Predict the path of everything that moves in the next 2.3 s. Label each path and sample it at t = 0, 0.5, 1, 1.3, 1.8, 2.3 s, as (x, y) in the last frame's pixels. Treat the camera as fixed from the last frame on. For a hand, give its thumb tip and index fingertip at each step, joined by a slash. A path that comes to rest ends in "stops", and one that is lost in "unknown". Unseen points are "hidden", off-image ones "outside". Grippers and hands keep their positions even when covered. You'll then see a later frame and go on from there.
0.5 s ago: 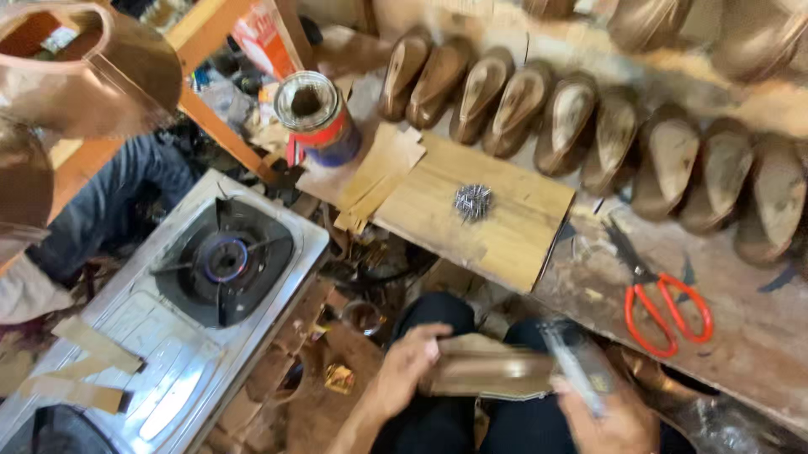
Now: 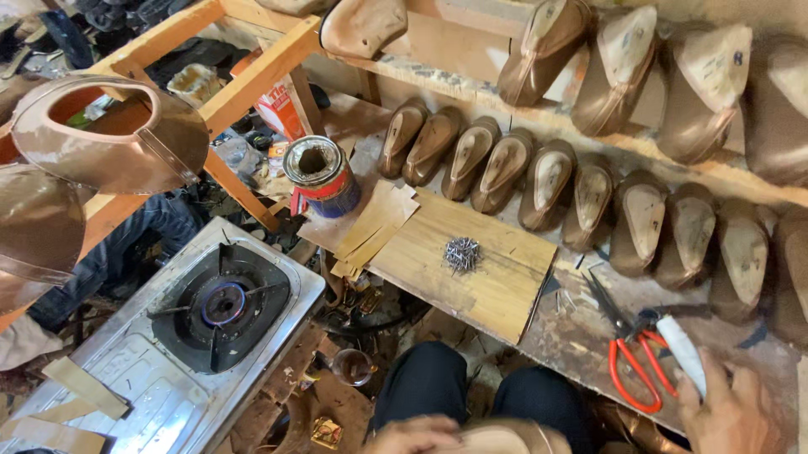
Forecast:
bronze leather shoe on a last: (502, 440) (426, 23) (495, 18) (487, 20) stops
bare wooden shoe last with black-edged sole: (364, 25) (364, 25) (364, 25) outside (368, 60) (416, 353)
left hand: outside/(456, 437) (423, 36)/(412, 3) outside (429, 12)/outside (359, 109)/(338, 81) (429, 434)/(386, 374)
right hand: (680, 375)/(705, 354) (687, 363)/(719, 346) (693, 352)/(723, 341) (687, 344)/(721, 337) (677, 336)/(702, 336) (435, 398)/(452, 352)

